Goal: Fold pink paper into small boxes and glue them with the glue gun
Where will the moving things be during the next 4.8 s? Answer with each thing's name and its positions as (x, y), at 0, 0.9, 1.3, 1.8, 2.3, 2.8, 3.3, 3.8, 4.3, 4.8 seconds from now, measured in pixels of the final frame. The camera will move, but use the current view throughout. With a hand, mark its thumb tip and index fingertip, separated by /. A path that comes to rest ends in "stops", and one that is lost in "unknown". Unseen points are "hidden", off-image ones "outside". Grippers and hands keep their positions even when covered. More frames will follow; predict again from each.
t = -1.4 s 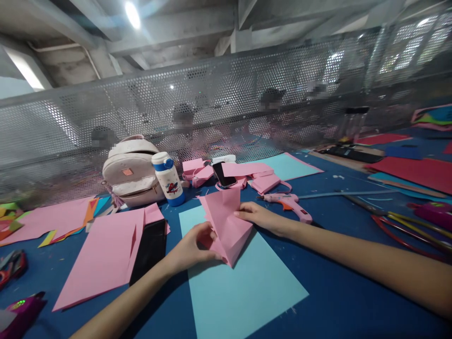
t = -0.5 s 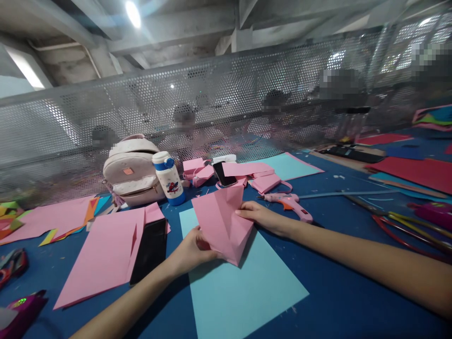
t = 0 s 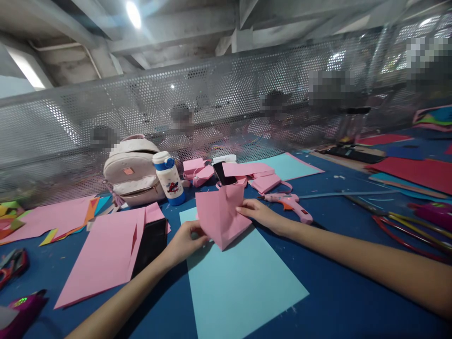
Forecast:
partly folded pink paper box: (222, 217) (226, 205) (223, 212) (224, 202) (226, 216) (226, 208) (226, 218) (221, 219) stops
left hand: (209, 238)/(214, 238) (197, 214)/(195, 204) (217, 236)/(210, 207) (202, 220)/(188, 197) (205, 220)/(214, 221) (194, 218)/(187, 202) (215, 246)/(234, 227) (215, 238)/(220, 219) stops
right hand: (233, 208)/(233, 211) (235, 204)/(230, 204) (232, 212)/(230, 213) (234, 208)/(230, 209) (232, 211)/(230, 210) (234, 212)/(234, 200) (228, 224)/(231, 218) (230, 229)/(230, 221) (227, 247)/(224, 215) (228, 239)/(225, 221)

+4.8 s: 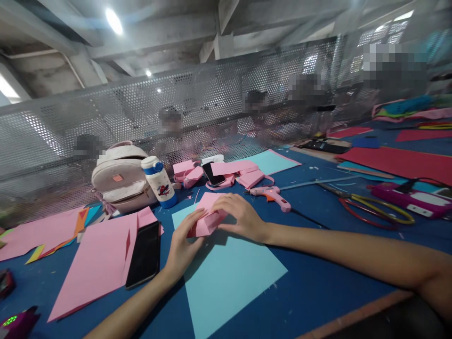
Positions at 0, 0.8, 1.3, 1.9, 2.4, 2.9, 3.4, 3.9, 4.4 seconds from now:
left hand: (205, 232)/(208, 212) (202, 227)/(187, 201) (202, 228)/(191, 201) (201, 231)/(203, 221) (201, 231)/(203, 222) (198, 226)/(203, 224) (200, 230)/(202, 212) (198, 229)/(196, 221) (211, 243)/(202, 214)
right hand: (214, 229)/(211, 214) (225, 212)/(215, 206) (226, 214)/(211, 209) (227, 215)/(209, 211) (220, 224)/(209, 219) (220, 224)/(209, 221) (219, 222)/(208, 211) (213, 230)/(213, 222) (217, 225)/(215, 225)

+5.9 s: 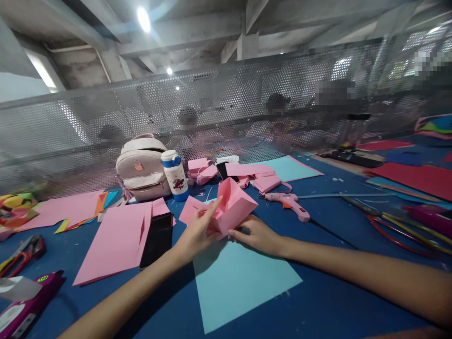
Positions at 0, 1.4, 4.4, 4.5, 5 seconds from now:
partly folded pink paper box: (225, 209) (226, 217) (227, 237) (229, 256) (216, 232)
left hand: (219, 233)/(220, 198) (219, 233)/(227, 196) (204, 223)/(204, 216) (209, 225)/(212, 218) (204, 192)/(207, 181)
right hand: (228, 231)/(231, 240) (230, 230)/(225, 225) (246, 225)/(238, 217) (241, 225)/(233, 208) (239, 223)/(237, 225)

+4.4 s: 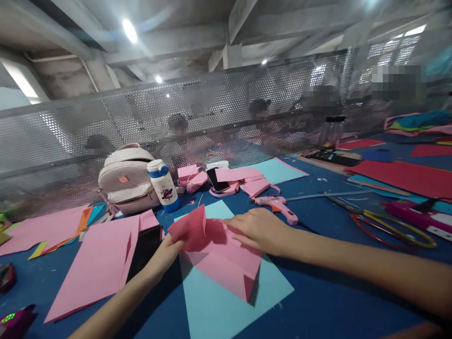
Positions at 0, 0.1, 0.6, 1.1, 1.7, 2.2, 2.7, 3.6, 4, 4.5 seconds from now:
partly folded pink paper box: (215, 249) (217, 270) (203, 244) (212, 216) (200, 233) (210, 235) (208, 220) stops
left hand: (191, 236)/(192, 227) (196, 238)/(199, 229) (185, 205)/(190, 192) (224, 245)/(231, 226) (196, 251)/(216, 247) (202, 254)/(224, 253) (196, 236)/(202, 238) unknown
right hand: (233, 234)/(226, 226) (229, 235)/(220, 217) (226, 233)/(225, 235) unknown

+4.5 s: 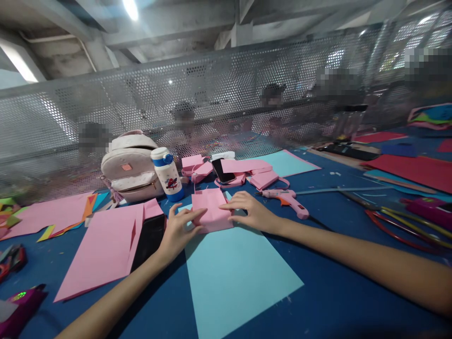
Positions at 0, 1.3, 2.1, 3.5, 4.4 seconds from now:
left hand: (203, 225)/(207, 209) (201, 221)/(210, 214) (210, 219)/(211, 211) (205, 221)/(209, 220) (208, 223)/(211, 225)
right hand: (226, 218)/(219, 208) (223, 220)/(223, 204) (224, 218)/(216, 211) (226, 217)/(228, 215) (217, 222)/(217, 221)

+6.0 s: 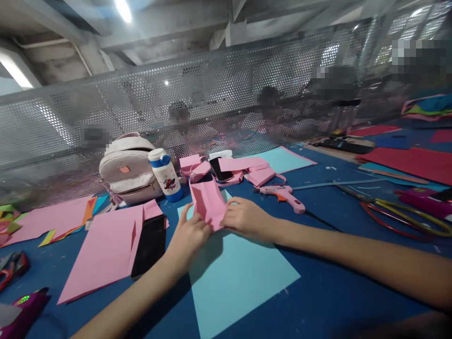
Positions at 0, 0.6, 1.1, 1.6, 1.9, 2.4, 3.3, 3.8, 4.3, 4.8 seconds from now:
partly folded pink paper box: (209, 205) (209, 208) (211, 208) (212, 218) (213, 218) (212, 210) (247, 277) (257, 278) (256, 289) (257, 280)
left hand: (207, 226)/(209, 233) (207, 232)/(206, 243) (212, 228)/(208, 233) (211, 242)/(196, 240) (209, 239)/(199, 244) (205, 233)/(207, 235) (218, 236)/(225, 231) (217, 234)/(222, 231) (219, 234)/(221, 245) (224, 226)/(230, 229)
right hand: (223, 224)/(223, 226) (229, 228)/(228, 234) (224, 224)/(223, 226) (232, 235)/(235, 228) (233, 235)/(235, 228) (232, 224)/(229, 224) (225, 228)/(218, 215) (238, 222)/(236, 224) (237, 226)/(232, 229) (238, 220)/(234, 219)

